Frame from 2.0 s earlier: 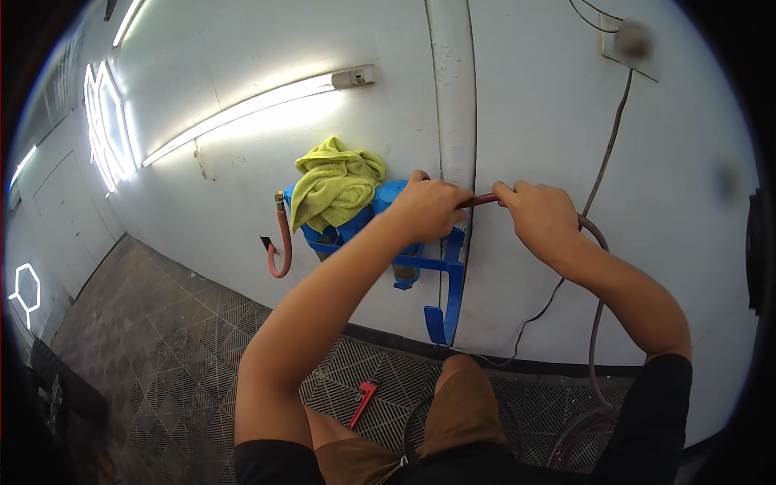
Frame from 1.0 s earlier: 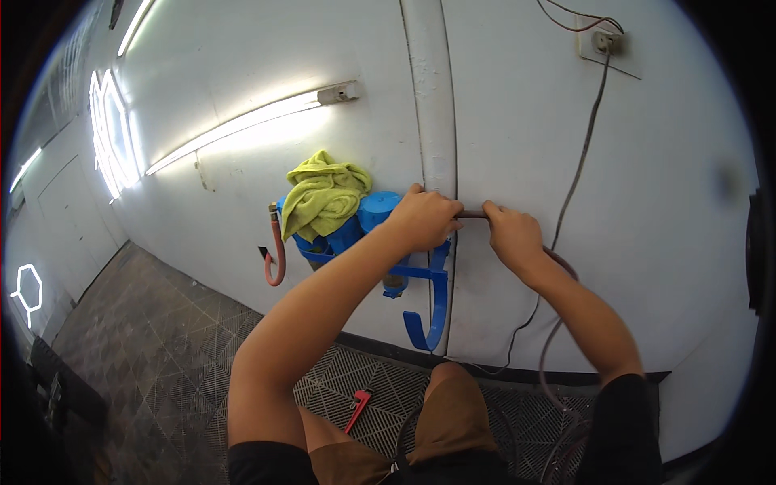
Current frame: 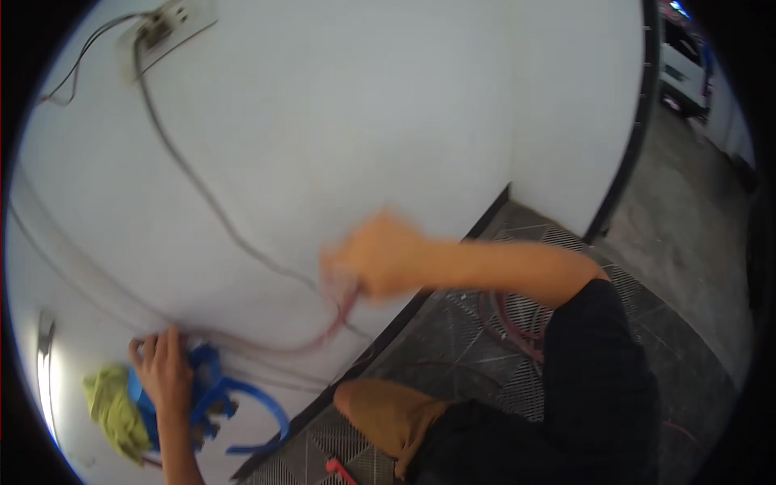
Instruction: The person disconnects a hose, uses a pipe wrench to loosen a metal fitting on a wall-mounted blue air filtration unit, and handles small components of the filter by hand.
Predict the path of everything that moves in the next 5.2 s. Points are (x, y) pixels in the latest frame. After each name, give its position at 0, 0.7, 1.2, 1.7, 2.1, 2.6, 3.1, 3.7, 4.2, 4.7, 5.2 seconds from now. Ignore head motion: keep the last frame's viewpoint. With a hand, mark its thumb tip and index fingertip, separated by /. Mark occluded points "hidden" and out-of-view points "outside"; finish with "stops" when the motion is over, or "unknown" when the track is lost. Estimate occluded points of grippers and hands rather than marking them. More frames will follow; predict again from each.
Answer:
red air hose: (330, 330) (263, 174) (268, 357) (198, 304) (198, 305) (221, 381) (405, 301) (525, 304) (515, 312) stops
left hand: (176, 342)/(172, 332) (169, 346)/(161, 337) (191, 331)/(189, 325) (184, 326)/(184, 320) (205, 322)/(199, 321) (219, 343)/(210, 333) (175, 371)/(153, 350) (167, 360)/(160, 353) (157, 347)/(155, 344) (168, 347)/(162, 341) (163, 344)/(160, 337)
right hand: (346, 286)/(345, 266) (304, 175)/(303, 167) (386, 305)/(387, 299) (236, 275)/(229, 270) (243, 268)/(230, 259) (276, 335)/(291, 340) (396, 243)/(409, 262) (497, 307)/(501, 304) (393, 381)/(389, 380) (380, 408)/(379, 405) (349, 413)/(352, 411)

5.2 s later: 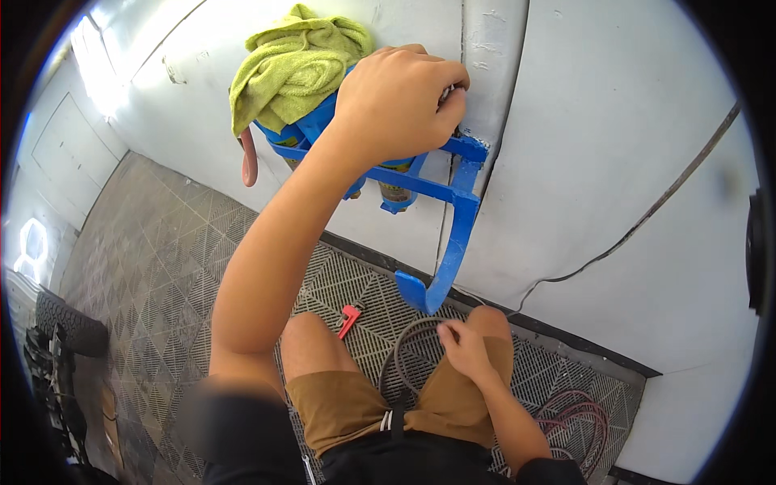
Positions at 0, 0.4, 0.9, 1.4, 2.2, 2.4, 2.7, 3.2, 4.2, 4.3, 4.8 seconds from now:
left hand: (456, 92)/(456, 84) (454, 96)/(442, 97) (461, 97)/(441, 103) (468, 97)/(446, 102) (466, 97)/(448, 102) (459, 97)/(444, 100) (462, 97)/(446, 100) (453, 77)/(442, 90) (436, 108)/(434, 92) (435, 103)/(430, 89) (440, 69)/(431, 64)
right hand: (441, 330)/(441, 329) (380, 206)/(419, 200) (388, 195)/(403, 199) (395, 194)/(414, 206) (405, 205)/(386, 206) (405, 205)/(385, 201) (411, 204)/(388, 203) (403, 336)/(407, 344) (390, 353)/(397, 344) stops

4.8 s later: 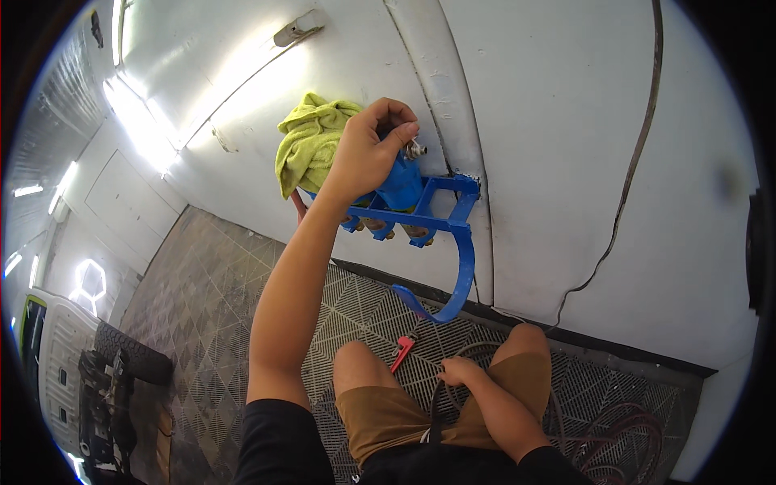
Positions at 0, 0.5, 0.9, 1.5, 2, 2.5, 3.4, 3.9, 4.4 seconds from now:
left hand: (416, 128)/(412, 124) (410, 101)/(421, 113) (427, 108)/(421, 112) (421, 101)/(421, 111) stops
right hand: (440, 376)/(447, 367) (455, 318)/(456, 300) (433, 154)/(435, 142) (448, 122)/(453, 129) (420, 198)/(425, 204) (443, 137)/(452, 140) (443, 134)/(456, 143) (440, 156)/(436, 147) (448, 164)/(457, 157)

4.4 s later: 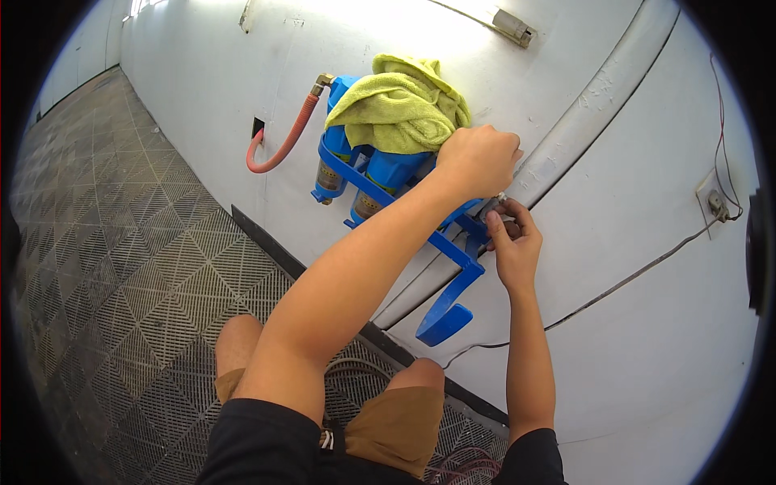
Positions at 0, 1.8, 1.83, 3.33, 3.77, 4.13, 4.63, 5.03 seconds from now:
scrap of white thread tape: hidden hidden hidden hidden (513, 193) (512, 194) (511, 195) (514, 210)
right hand: (491, 212)/(494, 209) (506, 193)/(505, 201) (506, 196)/(505, 204) (510, 214)/(508, 218) (518, 196)/(517, 192) (508, 224)/(507, 222) (517, 198)/(518, 190) (517, 223)/(518, 223)

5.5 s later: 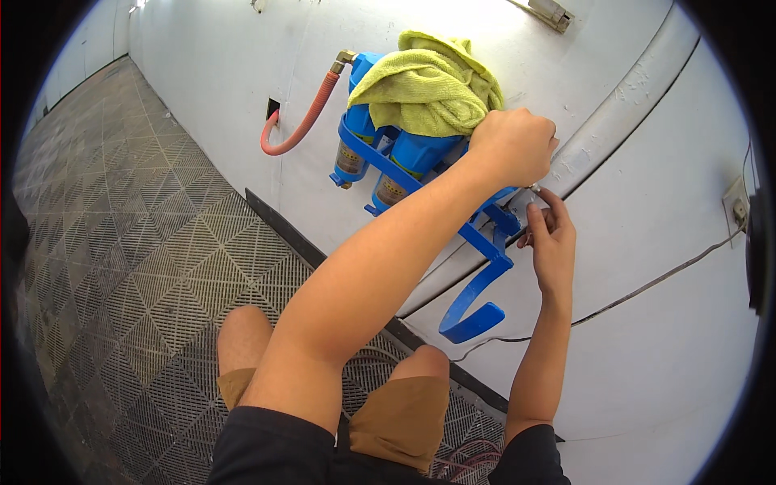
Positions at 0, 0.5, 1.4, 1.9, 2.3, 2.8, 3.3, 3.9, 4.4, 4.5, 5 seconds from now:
scrap of white thread tape: (536, 188) (568, 201) hidden hidden hidden hidden hidden hidden hidden hidden hidden
left hand: (552, 143)/(536, 147) (549, 143)/(535, 146) (550, 144)/(538, 144) (550, 143)/(535, 147) (549, 142)/(535, 144) (550, 143)/(536, 146) (550, 143)/(536, 146) (548, 143)/(533, 147) (533, 163)/(535, 154) (527, 171)/(529, 161) (280, 316)/(268, 310)
right hand: (534, 203)/(527, 202) (559, 196)/(551, 194) (542, 180)/(540, 179) (544, 180)/(538, 183) (538, 176)/(526, 185) (548, 181)/(535, 181) (536, 178)/(526, 186) (543, 190)/(541, 193) (531, 306)/(514, 308) (446, 348)/(435, 354) (315, 415)/(318, 412)

